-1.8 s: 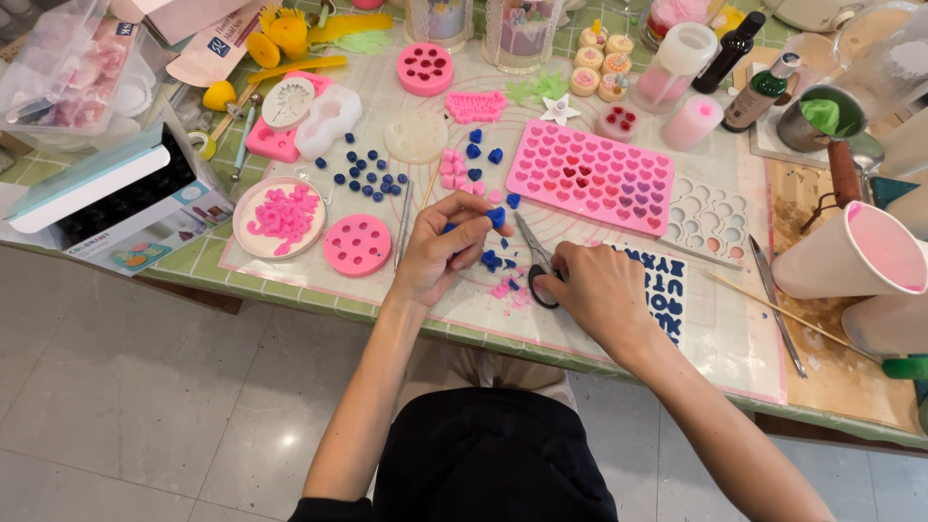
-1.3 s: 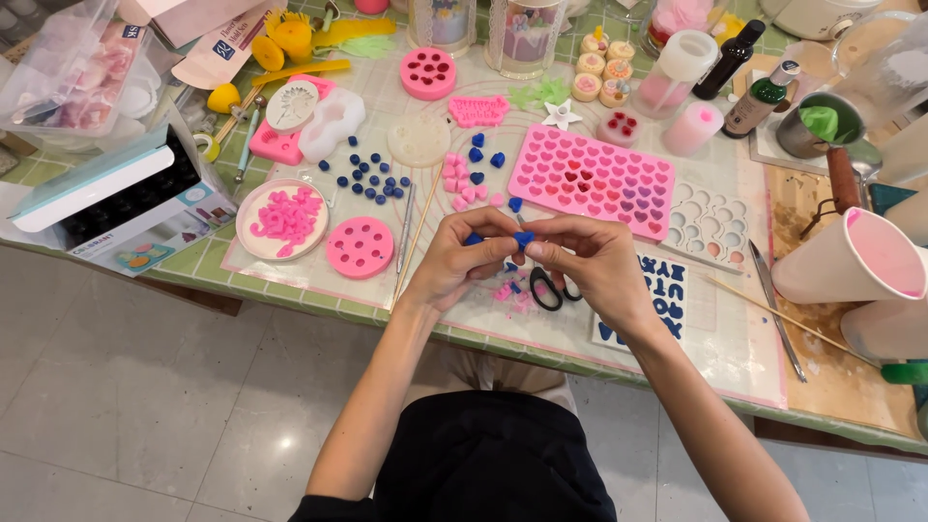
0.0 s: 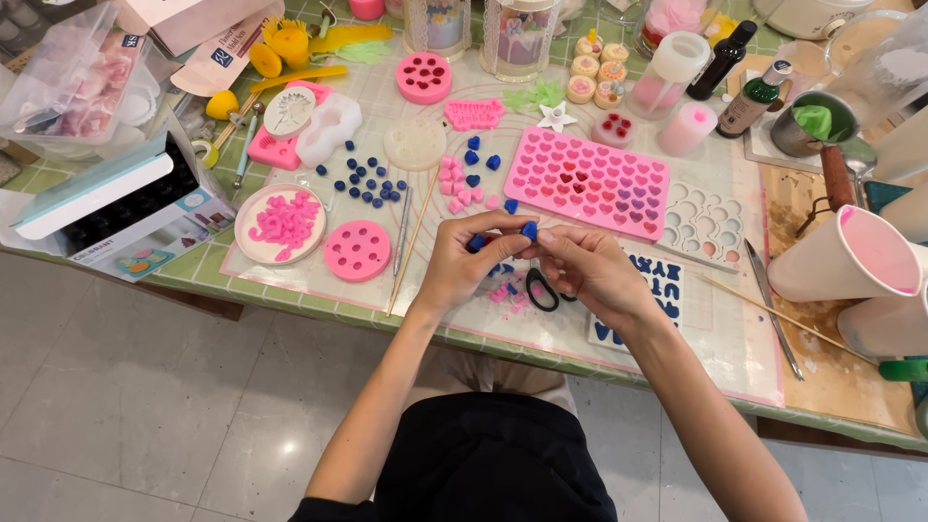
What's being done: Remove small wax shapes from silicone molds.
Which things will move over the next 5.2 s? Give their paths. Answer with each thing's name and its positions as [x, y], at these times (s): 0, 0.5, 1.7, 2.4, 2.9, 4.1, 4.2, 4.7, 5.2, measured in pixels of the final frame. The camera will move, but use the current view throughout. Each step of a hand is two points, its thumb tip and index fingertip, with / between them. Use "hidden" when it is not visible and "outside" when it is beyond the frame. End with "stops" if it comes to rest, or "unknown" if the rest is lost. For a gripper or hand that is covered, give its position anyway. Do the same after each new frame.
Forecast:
left hand: [523, 242]/[531, 225] [539, 255]/[550, 225] [538, 219]/[546, 197] [484, 244]/[488, 230] [563, 245]/[560, 226] [544, 234]/[553, 222] [533, 228]/[552, 216] [550, 243]/[546, 220] [534, 229]/[541, 215]
right hand: [546, 234]/[529, 257] [552, 239]/[536, 243] [571, 211]/[551, 202] [590, 212]/[543, 203] [575, 214]/[548, 215] [563, 223]/[545, 227] [565, 222]/[546, 227] [570, 222]/[553, 232] [566, 223]/[544, 230]

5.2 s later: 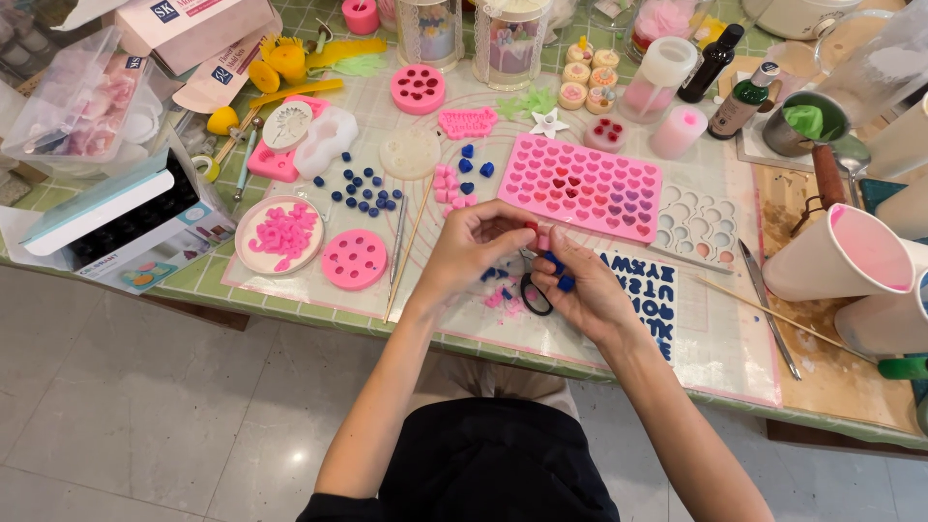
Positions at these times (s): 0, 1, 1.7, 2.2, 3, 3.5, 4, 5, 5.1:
handful of pink, blue and red wax hearts: [557, 267] [565, 243] [575, 249] [582, 253] [577, 259] [577, 262] [573, 259] hidden hidden
cluster of pink and blue wax hearts: [460, 177] [460, 177] [475, 172] [477, 189] [486, 195] [486, 202] [483, 202] [534, 206] [534, 219]
left hand: [527, 237]/[534, 224] [478, 197]/[479, 177] [501, 202]/[490, 156] [501, 225]/[492, 165] [490, 202]/[487, 187] [503, 211]/[490, 193] [486, 205]/[490, 187] [544, 200]/[545, 181] [551, 207]/[548, 191]
right hand: [560, 230]/[539, 238] [604, 210]/[551, 195] [617, 215]/[562, 199] [609, 221]/[573, 211] [595, 231]/[565, 218] [592, 234]/[567, 220] [587, 232]/[562, 218] [536, 181]/[509, 180] [545, 184]/[519, 183]

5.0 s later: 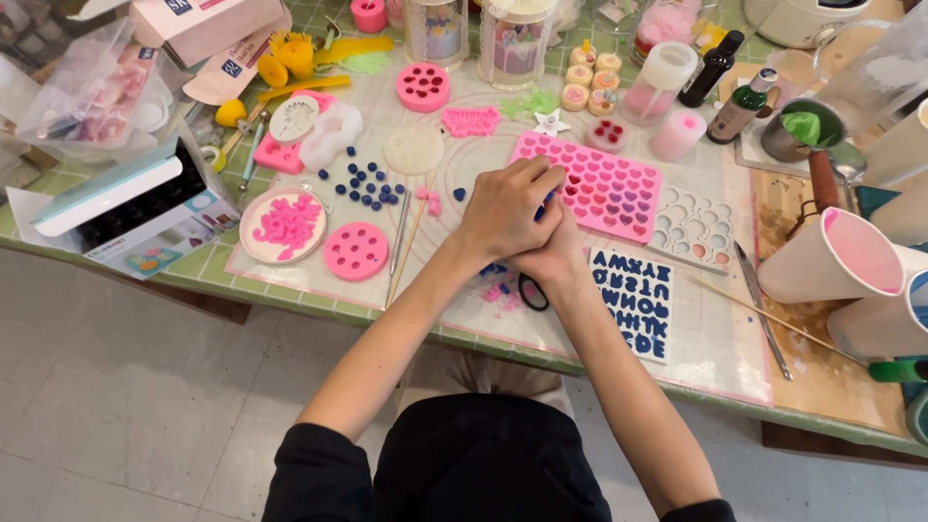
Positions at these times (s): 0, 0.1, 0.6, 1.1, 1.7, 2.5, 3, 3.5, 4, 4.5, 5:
handful of pink, blue and red wax hearts: hidden hidden [551, 215] [564, 222] [569, 226] [553, 223] [567, 199] [691, 94] outside outside outside
left hand: [554, 200]/[556, 181] [562, 207]/[559, 190] [463, 179]/[461, 160] [448, 208]/[461, 187] [449, 208]/[457, 179] [467, 188]/[471, 172] [566, 159]/[566, 150] [521, 169]/[517, 145] outside outside outside
right hand: [546, 181]/[519, 180] [554, 185]/[528, 183] [564, 193]/[552, 176] [582, 198]/[563, 173] [589, 199]/[569, 174] [569, 199]/[550, 178] [583, 178]/[567, 164] [714, 74]/[702, 54] outside outside outside

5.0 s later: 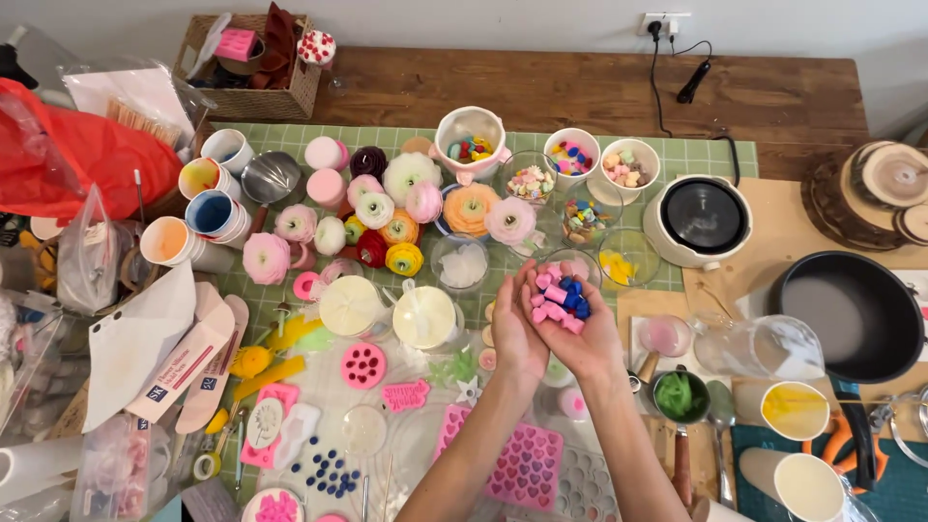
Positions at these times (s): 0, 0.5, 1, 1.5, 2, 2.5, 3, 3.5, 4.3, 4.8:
pink silicone heart mold tray: [508, 458] [508, 458] [508, 458] [508, 458] [510, 430] [527, 408] [534, 406] [526, 413] stops
handful of pink, blue and red wax hearts: [560, 299] [511, 185] [483, 155] [472, 150] hidden hidden hidden hidden hidden hidden
left hand: [505, 278]/[528, 263] [456, 169]/[472, 162] [443, 135]/[463, 142] [406, 104]/[418, 89] [443, 409]/[451, 404] [470, 425]/[465, 409] [504, 435]/[484, 409] [499, 445]/[498, 423] [496, 442]/[493, 420] [495, 443]/[490, 417]
right hand: [579, 279]/[567, 260] [528, 166]/[508, 151] [501, 121]/[493, 135] [529, 103]/[520, 94] [569, 417]/[558, 405] [576, 451]/[579, 437] [518, 462]/[522, 451] [506, 480]/[511, 453] [502, 486]/[497, 465] [508, 471]/[507, 459]

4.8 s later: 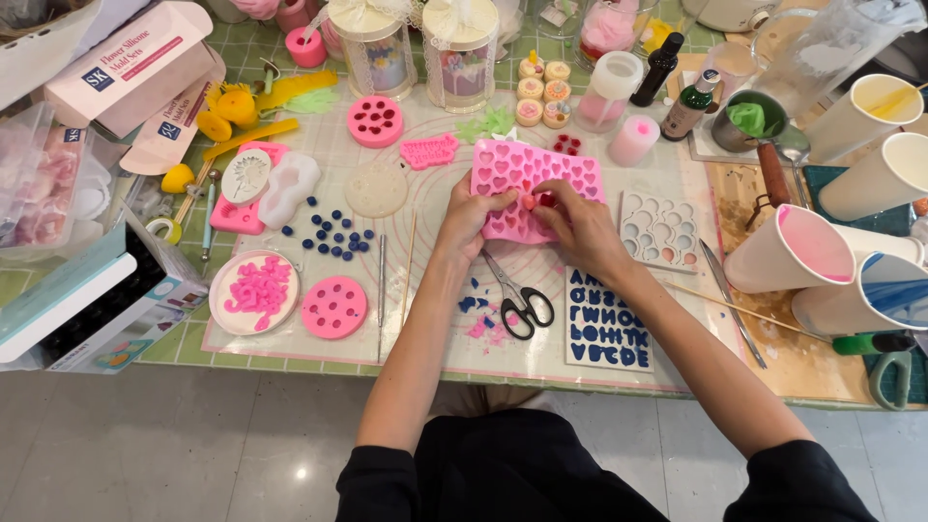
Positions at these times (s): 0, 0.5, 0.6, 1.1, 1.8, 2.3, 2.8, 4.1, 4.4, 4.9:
pink silicone heart mold tray: [536, 191] [540, 195] [542, 198] [531, 197] [541, 202] [534, 199] [533, 199] [551, 207] [543, 205] [534, 205]
small red wax hearts: [544, 200] [575, 185] [574, 186] [571, 197] [567, 213] [568, 213] [574, 209] [550, 208] [585, 203] [564, 217]
left hand: [514, 191]/[504, 164] [516, 198]/[495, 170] [514, 199]/[495, 172] [508, 200]/[504, 182] [538, 198]/[531, 189] [523, 191]/[521, 181] [521, 190]/[524, 181] [520, 206]/[502, 170] [513, 201]/[478, 155] [567, 227]/[571, 210]
right hand: [537, 210]/[537, 189] [587, 175]/[560, 182] [588, 174]/[560, 184] [575, 189]/[559, 185] [536, 221]/[547, 188] [535, 223]/[540, 181] [540, 220]/[538, 181] [551, 221]/[548, 199] [561, 207]/[557, 194] [576, 230]/[564, 230]

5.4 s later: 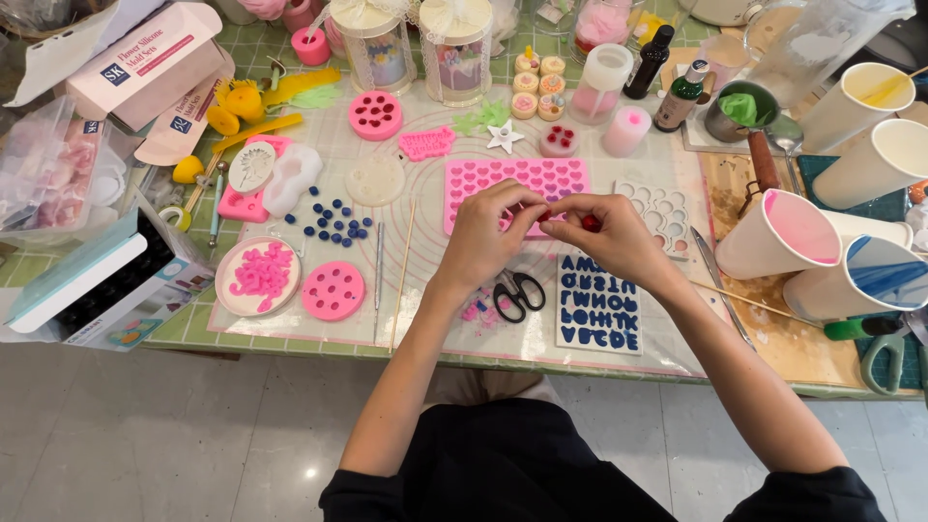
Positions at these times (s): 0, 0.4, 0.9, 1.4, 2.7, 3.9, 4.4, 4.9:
small red wax hearts: [587, 222] [583, 226] [543, 219] [542, 227] [539, 218] [539, 209] [537, 211] [540, 217]
left hand: [541, 210]/[542, 202] [537, 218]/[538, 211] [527, 213]/[527, 207] [536, 226]/[537, 222] [527, 218]/[525, 216] [530, 211]/[528, 205] [526, 210]/[521, 209] [523, 207]/[525, 202]
right hand: [548, 227]/[546, 218] [546, 231]/[539, 225] [547, 231]/[539, 226] [548, 239]/[538, 237] [547, 227]/[533, 232] [552, 214]/[535, 218] [546, 217]/[537, 216] [558, 215]/[542, 225]

